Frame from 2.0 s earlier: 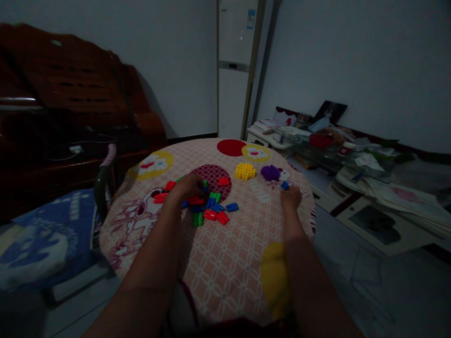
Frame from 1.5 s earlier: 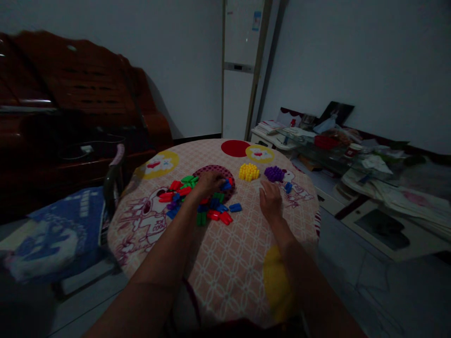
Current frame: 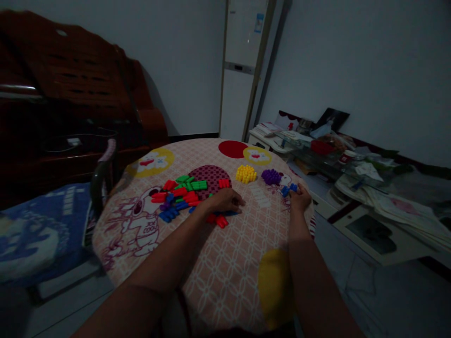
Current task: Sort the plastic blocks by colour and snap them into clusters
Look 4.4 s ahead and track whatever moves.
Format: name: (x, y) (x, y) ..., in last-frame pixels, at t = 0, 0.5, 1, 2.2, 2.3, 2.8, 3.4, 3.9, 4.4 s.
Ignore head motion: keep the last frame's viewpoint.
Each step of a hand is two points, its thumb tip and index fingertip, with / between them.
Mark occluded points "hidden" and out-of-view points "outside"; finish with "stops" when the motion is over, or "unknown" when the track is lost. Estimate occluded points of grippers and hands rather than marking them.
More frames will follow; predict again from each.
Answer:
blue plastic block: (233, 208) (234, 207) (236, 205) (232, 199) stops
blue block piece: (170, 199) (170, 199) (170, 199) (170, 199) (170, 199) (170, 199) (183, 188) (239, 193) (274, 185)
left hand: (240, 212)/(244, 207) (236, 215)/(242, 207) (233, 210)/(240, 203) (176, 188)/(171, 188) (183, 188)/(181, 185) (176, 184)/(177, 178) (187, 188)/(187, 186) (240, 199)/(240, 196) (232, 200)/(235, 195)
right hand: (291, 190)/(296, 184) (291, 196)/(293, 188) (292, 195)/(293, 186) (278, 191)/(276, 186) (278, 191)/(275, 186) (277, 191)/(274, 187) (271, 191)/(267, 187) (243, 197)/(241, 199) (276, 188)/(278, 188)

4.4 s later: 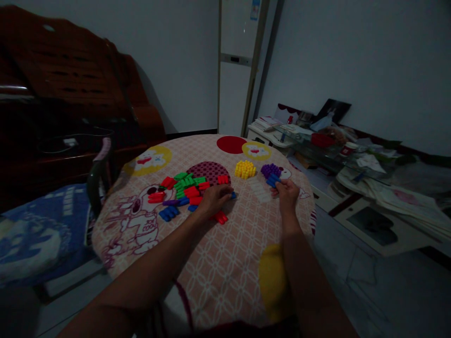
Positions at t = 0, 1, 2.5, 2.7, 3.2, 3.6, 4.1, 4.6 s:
left hand: (231, 196)/(234, 191) (218, 194)/(222, 191) (236, 198)/(232, 195) (235, 199)/(232, 196) (232, 198)/(230, 196) stops
right hand: (276, 183)/(277, 183) (280, 184)/(279, 185) (261, 182)/(259, 179) (286, 181)/(284, 184) (292, 190)/(289, 191) (283, 194)/(285, 194) (287, 195)/(289, 191) (288, 196)/(290, 194)

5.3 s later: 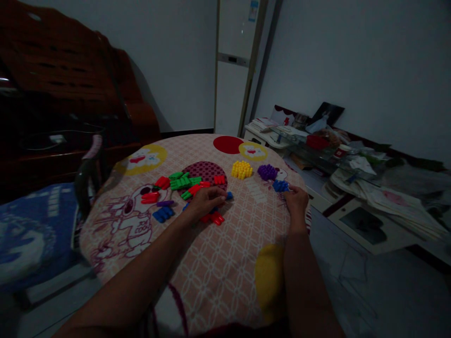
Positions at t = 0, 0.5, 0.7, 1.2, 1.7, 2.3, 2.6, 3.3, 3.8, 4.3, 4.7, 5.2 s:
blue block piece: (163, 214) (163, 214) (163, 214) (163, 214) (163, 214) (167, 211) (183, 192) (226, 195) (251, 184) (273, 182) (271, 185) hidden
left hand: (229, 199)/(226, 199) (227, 199)/(226, 198) (227, 198)/(225, 197) (227, 198)/(225, 197) (223, 202)/(225, 202) (167, 219)/(170, 201) (189, 201)/(191, 181) (226, 192)/(232, 187) (233, 198)/(234, 190) (224, 195)/(228, 191) (211, 191)/(216, 187) (211, 201)/(219, 193)
right hand: (285, 192)/(287, 187) (289, 191)/(290, 187) (287, 190)/(290, 188) (284, 191)/(288, 187) (290, 188)/(292, 188) (288, 188)/(286, 189) (274, 186)/(272, 187) (225, 202)/(224, 197) (254, 184)/(251, 184) (275, 185)/(272, 185) (268, 183)/(266, 185) (244, 192)/(243, 195)

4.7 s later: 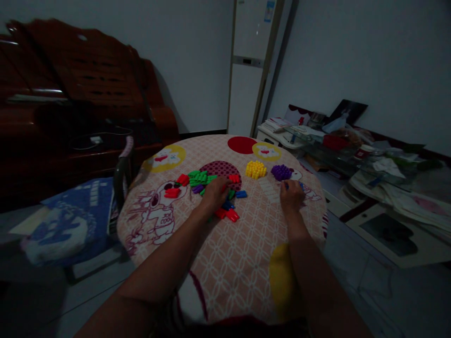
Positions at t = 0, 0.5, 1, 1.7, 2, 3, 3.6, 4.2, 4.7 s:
blue plastic block: (241, 194) (241, 194) (240, 195) (240, 194) (248, 191) (301, 189) (295, 194) hidden hidden
blue plastic block: hidden hidden hidden hidden hidden (234, 201) (234, 201) (242, 196) (252, 191)
green plastic block: (230, 194) (230, 194) (238, 187) (244, 186) (247, 185) (246, 193) stops
left hand: (227, 188)/(231, 185) (227, 199)/(234, 191) (237, 185)/(237, 181) (228, 205)/(232, 202) (230, 196)/(235, 193) (234, 196)/(237, 194) (235, 196)/(238, 193) (242, 195)/(243, 189) (244, 199)/(248, 191)
right hand: (283, 183)/(281, 185) (258, 191)/(257, 194) (236, 201)/(239, 199) (240, 197)/(238, 190) (251, 194)/(245, 183) (302, 185)/(301, 183) (298, 192)/(297, 192) (244, 201)/(246, 205) (258, 190)/(258, 193)

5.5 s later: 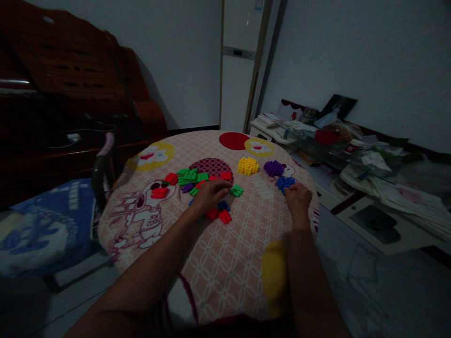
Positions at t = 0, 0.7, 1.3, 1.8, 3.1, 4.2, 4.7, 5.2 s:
blue plastic block: (223, 206) (220, 205) (231, 194) (226, 190) (293, 190) hidden hidden hidden
blue plastic block: (192, 202) (192, 202) (192, 202) (192, 202) (192, 202) (229, 191) (286, 177) (295, 185)
red plastic block: (225, 217) (225, 217) (238, 204) (234, 207) stops
left hand: (228, 190)/(232, 187) (204, 184)/(204, 184) (221, 187)/(223, 182) (225, 188)/(224, 185) (208, 181)/(210, 181) (227, 198)/(221, 194) (229, 193)/(228, 193) (227, 194)/(228, 193)
right hand: (287, 188)/(287, 190) (215, 211)/(222, 207) (232, 195)/(233, 190) (228, 198)/(229, 189) (300, 188)/(297, 185) (233, 194)/(232, 189) (288, 176)/(287, 179) (299, 182)/(298, 183)

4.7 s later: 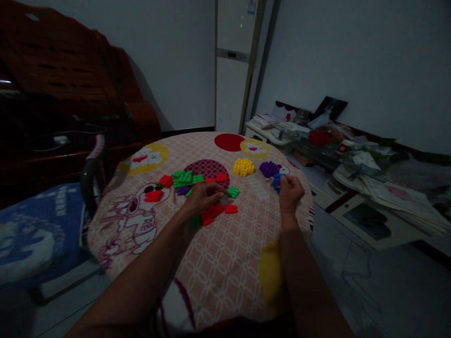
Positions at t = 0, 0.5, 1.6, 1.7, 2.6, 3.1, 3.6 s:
blue plastic block: (280, 177) (290, 185) hidden hidden hidden hidden hidden
green plastic block: (233, 192) (233, 192) (233, 192) (233, 192) (232, 196) (231, 194) (251, 190)
left hand: (225, 195)/(224, 195) (223, 195)/(224, 195) (209, 188)/(213, 186) (195, 180)/(199, 176) (196, 183)/(197, 173) (203, 188)/(209, 175) (237, 192)/(240, 185)
right hand: (282, 176)/(282, 180) (294, 182)/(293, 184) (245, 191)/(244, 188) (239, 194)/(241, 187) (237, 202)/(235, 197) (229, 201)/(229, 190) (250, 191)/(251, 185)

